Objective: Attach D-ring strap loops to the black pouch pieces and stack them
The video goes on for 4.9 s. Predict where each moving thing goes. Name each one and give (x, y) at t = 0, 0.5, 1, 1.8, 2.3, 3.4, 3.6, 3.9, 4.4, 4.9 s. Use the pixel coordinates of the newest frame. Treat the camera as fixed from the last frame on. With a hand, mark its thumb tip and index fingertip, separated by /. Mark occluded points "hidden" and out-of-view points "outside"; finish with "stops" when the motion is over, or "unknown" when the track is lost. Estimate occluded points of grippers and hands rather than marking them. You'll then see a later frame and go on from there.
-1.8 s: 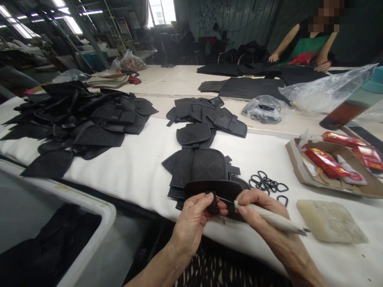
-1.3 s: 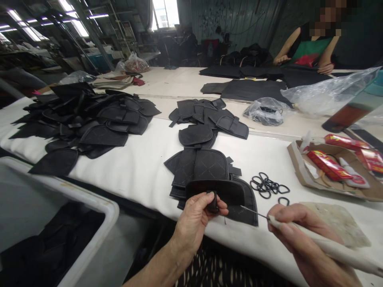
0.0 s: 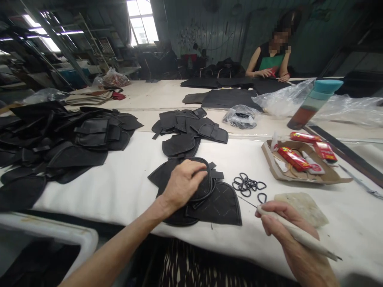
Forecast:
white-handled awl: (290, 228) (300, 228) (274, 216) (256, 204) (251, 204) (225, 207) (232, 201) (234, 192) (227, 230) (230, 249)
black pouch piece: (193, 182) (188, 175) (223, 179) (210, 202) (210, 208) (204, 215) (207, 216) (211, 219) (202, 201) (200, 202)
black D-ring: (262, 198) (262, 198) (264, 196) hidden hidden (215, 191) (217, 191) (214, 189) hidden hidden
left hand: (204, 169)/(206, 169) (219, 179)/(220, 184) (202, 151)/(203, 152) (205, 174)/(207, 180) (213, 180)/(215, 183) (214, 189)/(217, 185) (212, 190)/(218, 186) (214, 190)/(215, 184) (204, 194)/(215, 214) (208, 204)/(217, 213)
right hand: (262, 213)/(263, 211) (270, 207)/(269, 206) (276, 208)/(264, 200) (260, 198)/(252, 198) (249, 194)/(240, 192) (221, 197)/(215, 200) (222, 191)/(221, 187) (219, 187)/(223, 184) (216, 213)/(209, 217) (219, 227)/(211, 228)

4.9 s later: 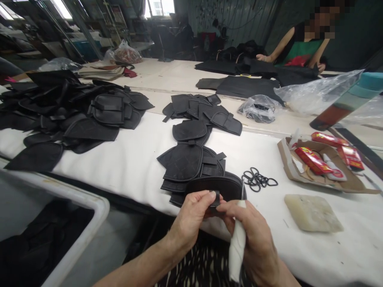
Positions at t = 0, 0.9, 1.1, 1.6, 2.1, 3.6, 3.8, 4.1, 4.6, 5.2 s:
white-handled awl: (238, 237) (234, 216) (233, 216) (251, 195) (251, 197) (344, 232) outside outside outside outside
black pouch piece: (212, 188) (213, 194) (212, 193) (214, 196) (215, 197) (217, 191) (221, 189) (215, 177) (213, 178) (217, 179)
left hand: (218, 191)/(225, 201) (221, 202)/(224, 217) (219, 199)/(221, 217) (215, 199)/(223, 208) (214, 198)/(221, 208) (215, 192)/(217, 202) (219, 192)/(219, 198) (216, 184)/(215, 187) (215, 183)/(212, 186) (220, 186)/(218, 188)
right hand: (228, 214)/(221, 214) (224, 203)/(228, 205) (223, 205)/(228, 207) (228, 187)/(237, 187) (227, 189)/(237, 188) (320, 219)/(297, 201) (372, 244)/(336, 224) (381, 239)/(361, 246) (363, 221)/(364, 244) (379, 224)/(375, 248)

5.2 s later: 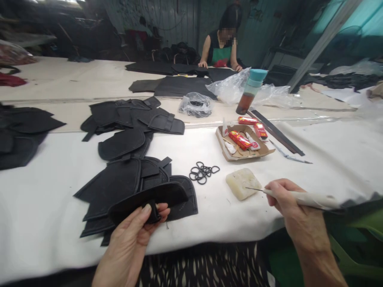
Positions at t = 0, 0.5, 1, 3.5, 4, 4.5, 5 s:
white-handled awl: (299, 199) (216, 204) (199, 203) (230, 222) (219, 199) (204, 189) (201, 193)
black pouch piece: (148, 200) (154, 206) (151, 209) outside stops
black pouch piece: (115, 182) (115, 182) (115, 182) (111, 196) (121, 200) (159, 217) (166, 216)
left hand: (156, 205)/(157, 207) (152, 211)/(161, 212) (151, 213)/(161, 211) (146, 185)/(148, 179) (121, 169)/(129, 169) (152, 187)/(157, 193) (158, 192)/(165, 193)
right hand: (272, 183)/(275, 201) (196, 196)/(192, 205) (178, 198)/(176, 206) (209, 215)/(209, 215) (206, 188)/(203, 186) (208, 181)/(197, 180) (199, 181)/(194, 182)

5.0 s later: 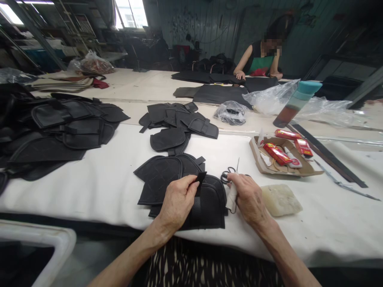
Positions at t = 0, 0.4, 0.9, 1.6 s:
white-handled awl: (232, 194) (225, 193) (238, 188) (205, 198)
black pouch piece: (199, 206) (198, 207) (194, 210) (188, 217)
black D-ring: hidden hidden (222, 177) (196, 183)
right hand: (231, 183)/(226, 182) (228, 182)/(222, 186) (225, 176)/(227, 175) (202, 190)/(196, 191)

